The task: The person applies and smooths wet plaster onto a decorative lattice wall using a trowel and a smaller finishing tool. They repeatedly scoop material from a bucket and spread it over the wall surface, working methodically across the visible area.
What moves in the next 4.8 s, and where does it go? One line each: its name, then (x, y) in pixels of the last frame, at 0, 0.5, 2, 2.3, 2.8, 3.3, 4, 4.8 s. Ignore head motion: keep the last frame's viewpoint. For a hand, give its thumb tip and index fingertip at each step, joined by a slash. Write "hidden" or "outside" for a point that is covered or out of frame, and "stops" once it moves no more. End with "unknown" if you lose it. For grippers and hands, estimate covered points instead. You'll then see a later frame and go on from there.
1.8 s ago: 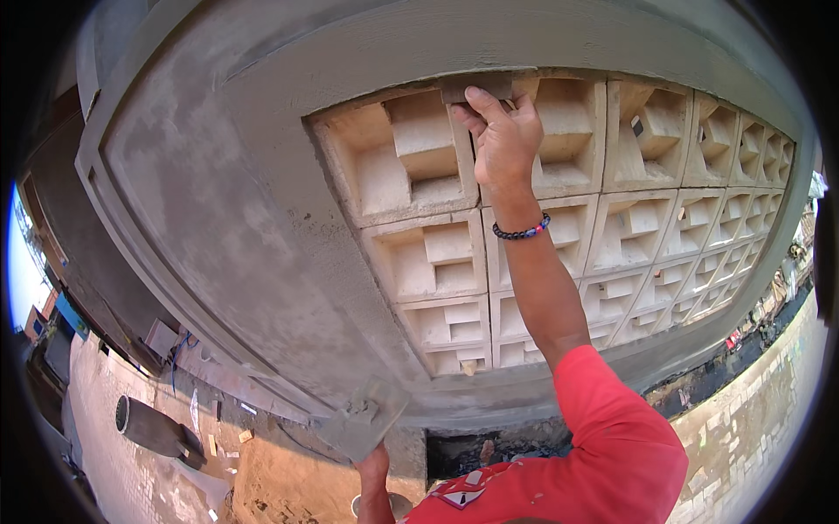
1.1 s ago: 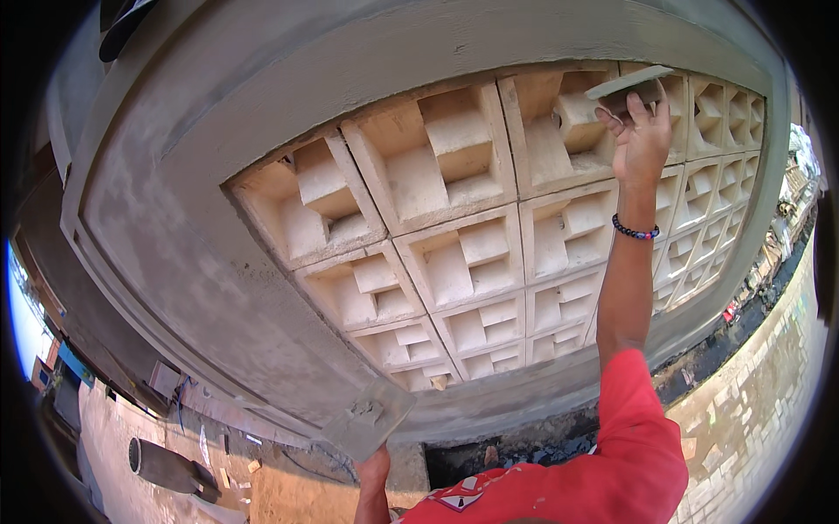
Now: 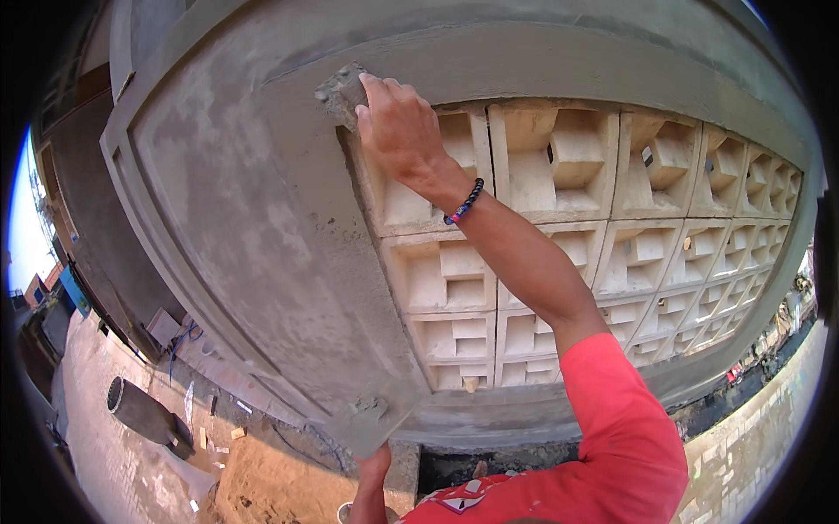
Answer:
small rectangular finishing trowel: (346, 97) (572, 50) (386, 281) (419, 304) (465, 345) (585, 339) (712, 111) (722, 151)
large flat trowel holding plaster: (371, 415) (358, 417) (362, 417) (384, 387) (431, 376) (445, 334) (459, 348) (456, 351)
left hand: (381, 429)/(375, 417) (364, 431)/(361, 421) (376, 434)/(370, 423) (401, 404)/(391, 392) (452, 387)/(452, 373) (463, 350)/(449, 331) (474, 365)/(448, 342) (471, 367)/(445, 343)
right hand: (361, 110)/(367, 79) (576, 52)/(597, 45) (391, 278)/(382, 268) (428, 310)/(422, 280) (473, 366)/(485, 338) (590, 356)/(604, 329) (716, 118)/(723, 103) (740, 163)/(748, 154)

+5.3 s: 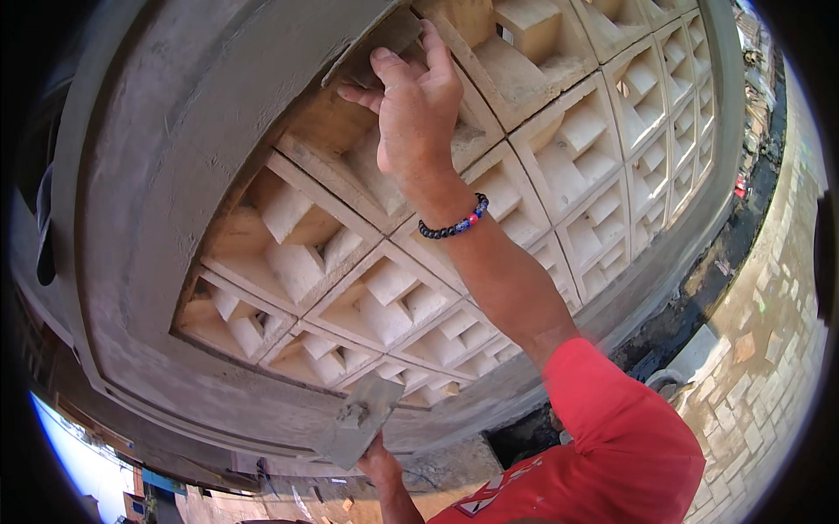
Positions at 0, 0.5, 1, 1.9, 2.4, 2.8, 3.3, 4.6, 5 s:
small rectangular finishing trowel: (372, 52) outside (260, 148) (178, 258) (447, 36) (343, 76) (187, 314) (177, 244) (172, 291)
large flat trowel holding plaster: (359, 419) (363, 417) (373, 407) (358, 441) (342, 453) (347, 453) (335, 474) (352, 456) (346, 466)
left hand: (377, 424)/(349, 413) (381, 421)/(354, 411) (388, 416)/(362, 405) (375, 447)/(351, 439) (358, 457)/(337, 448) (364, 459)/(340, 449) (351, 474)/(328, 468) (368, 461)/(346, 453) (361, 468)/(340, 462)
right hand: (378, 55)/(409, 26) outside (312, 119)/(287, 83) (203, 264)/(177, 238) (449, 47)/(463, 21) (339, 87)/(366, 63) (190, 325)/(203, 291) (191, 253)/(172, 226) (180, 293)/(163, 263)

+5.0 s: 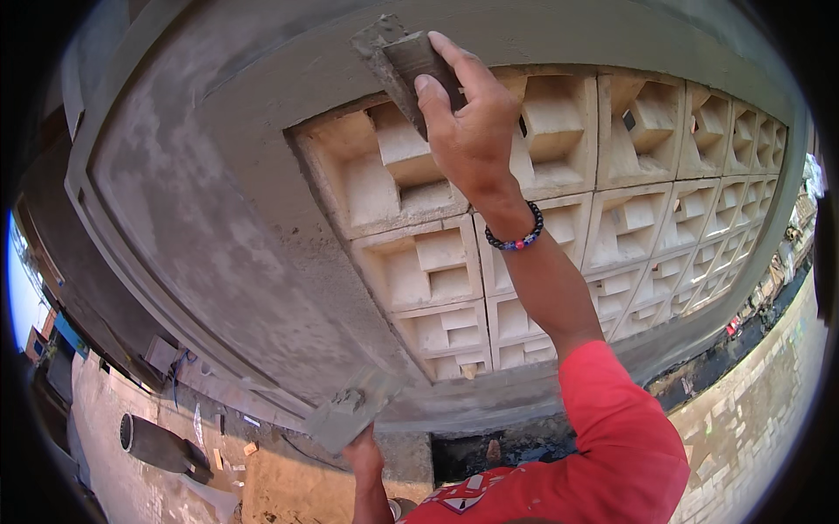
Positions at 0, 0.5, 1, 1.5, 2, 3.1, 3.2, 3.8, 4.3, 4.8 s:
small rectangular finishing trowel: (412, 72) (481, 43) (386, 133) (670, 143) (734, 83) (629, 63) (686, 56) (627, 29) (748, 101) (576, 129)
large flat trowel holding plaster: (353, 410) (350, 404) (340, 412) (387, 377) (446, 356) (486, 355) (484, 356) (478, 367) (472, 370) (477, 381)
left hand: (372, 417)/(345, 403) (370, 414)/(345, 398) (361, 420)/(338, 407) (401, 390)/(379, 371) (459, 371)/(435, 353) (500, 371)/(476, 351) (499, 373)/(474, 353) (493, 382)/(471, 363) (487, 385)/(469, 366) (490, 398)/(469, 378)
right hand: (429, 81)/(437, 41) (498, 52)/(510, 21) (414, 134)/(390, 110) (689, 168)/(676, 140) (738, 90)/(742, 80) (648, 78)/(653, 48) (696, 71)/(700, 53) (637, 47)/(641, 23) (750, 98)/(755, 93) (597, 152)/(595, 111)

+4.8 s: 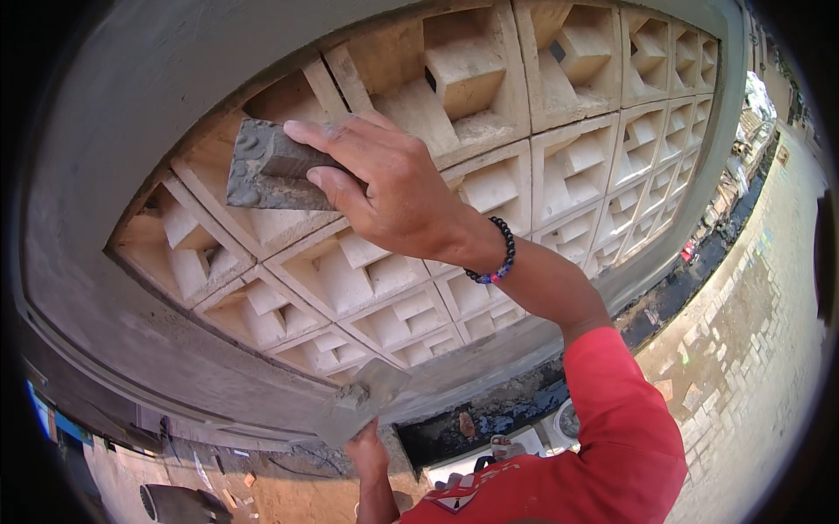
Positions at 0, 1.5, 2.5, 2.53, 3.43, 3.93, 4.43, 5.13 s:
small rectangular finishing trowel: (282, 166) (482, 467) (605, 473) (613, 469) (696, 417) (710, 386) (720, 358) (740, 344)
large flat trowel holding plaster: (361, 401) (419, 514) (536, 507) (547, 503) (662, 431) (698, 398) (715, 368) (724, 351)
left hand: (376, 416)/(353, 399) (424, 515)/(408, 508) (545, 511)/(529, 502) (555, 508)/(540, 499) (658, 445)/(664, 436) (697, 408)/(702, 394) (714, 377)/(717, 361) (726, 360)/(729, 349)
right hand: (332, 173)/(310, 123) (489, 468)/(486, 455) (613, 477)/(609, 464) (622, 473)/(618, 461) (704, 418)/(700, 404) (720, 382)/(710, 372) (727, 354)/(720, 346) (747, 339)/(740, 327)

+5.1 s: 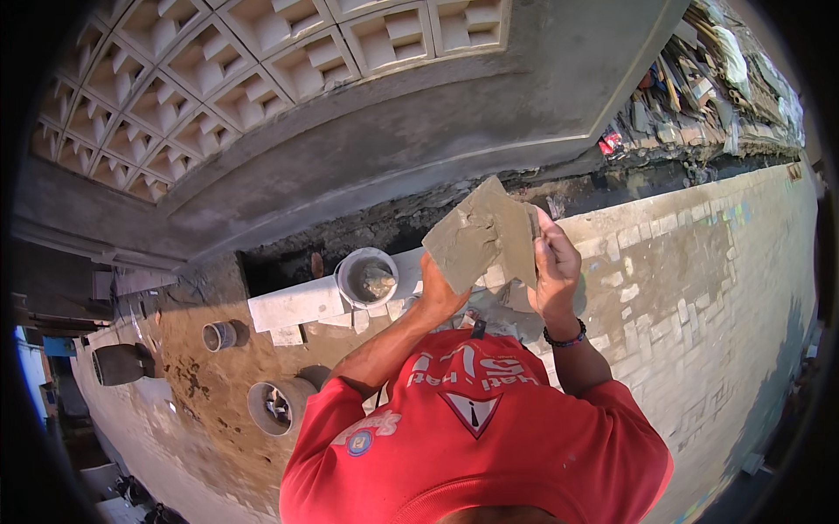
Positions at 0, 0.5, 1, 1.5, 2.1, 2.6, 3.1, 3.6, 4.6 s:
small rectangular finishing trowel: (519, 241) (488, 232) (470, 241) (521, 190) (494, 61) hidden hidden hidden hidden
large flat trowel holding plaster: (469, 233) (459, 231) (466, 175) (418, 175) (361, 132) (306, 61) (291, 57) (302, 49) (304, 41)
left hand: (479, 256)/(486, 238) (473, 250)/(473, 223) (466, 207)/(464, 171) (423, 202)/(424, 194) (370, 147)/(358, 135) (308, 73)/(299, 64) (298, 68)/(285, 60) (309, 64)/(286, 52) (311, 53)/(293, 43)
right hand: (539, 237)/(534, 207) (508, 228)/(497, 204) (490, 229)/(477, 206) (544, 207)/(523, 193) (512, 73)/(496, 58) unknown

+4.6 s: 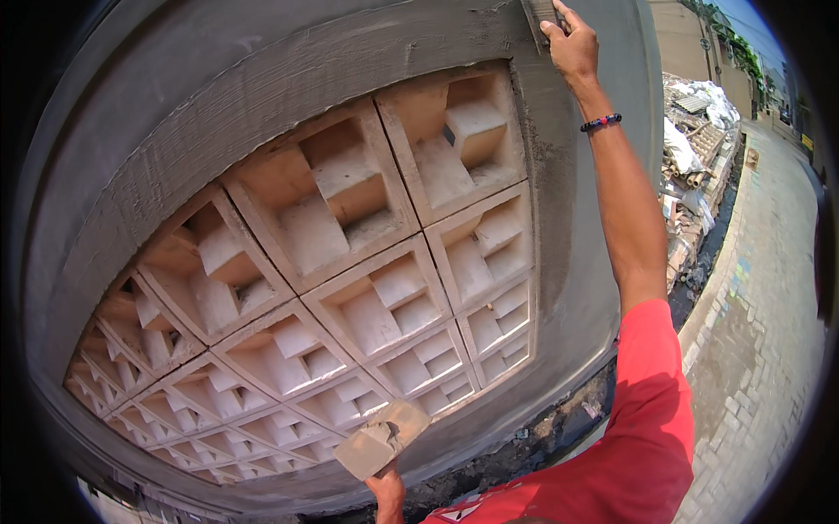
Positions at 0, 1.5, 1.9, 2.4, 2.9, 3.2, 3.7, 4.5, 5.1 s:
small rectangular finishing trowel: (540, 20) (524, 20) (462, 33) (511, 41) (567, 16) (537, 17) (559, 130) (547, 129) (567, 208)
large flat trowel holding plaster: (381, 438) (381, 441) (380, 440) (373, 440) (371, 442) (375, 436) (381, 431) (392, 427) (423, 401)
left hand: (395, 452)/(370, 437) (395, 453)/(369, 440) (393, 454)/(369, 441) (387, 453)/(360, 438) (385, 453)/(359, 439) (388, 446)/(362, 433) (392, 443)/(365, 430) (404, 437)/(380, 424) (432, 417)/(414, 403)
right hand: (551, 22)/(557, 5) (531, 21)/(530, 11) (471, 39)/(470, 9) (517, 44)/(527, 20) (570, 16)/outside (549, 12)/outside (582, 125)/(560, 105) (573, 132)/(552, 118) (579, 218)/(562, 196)

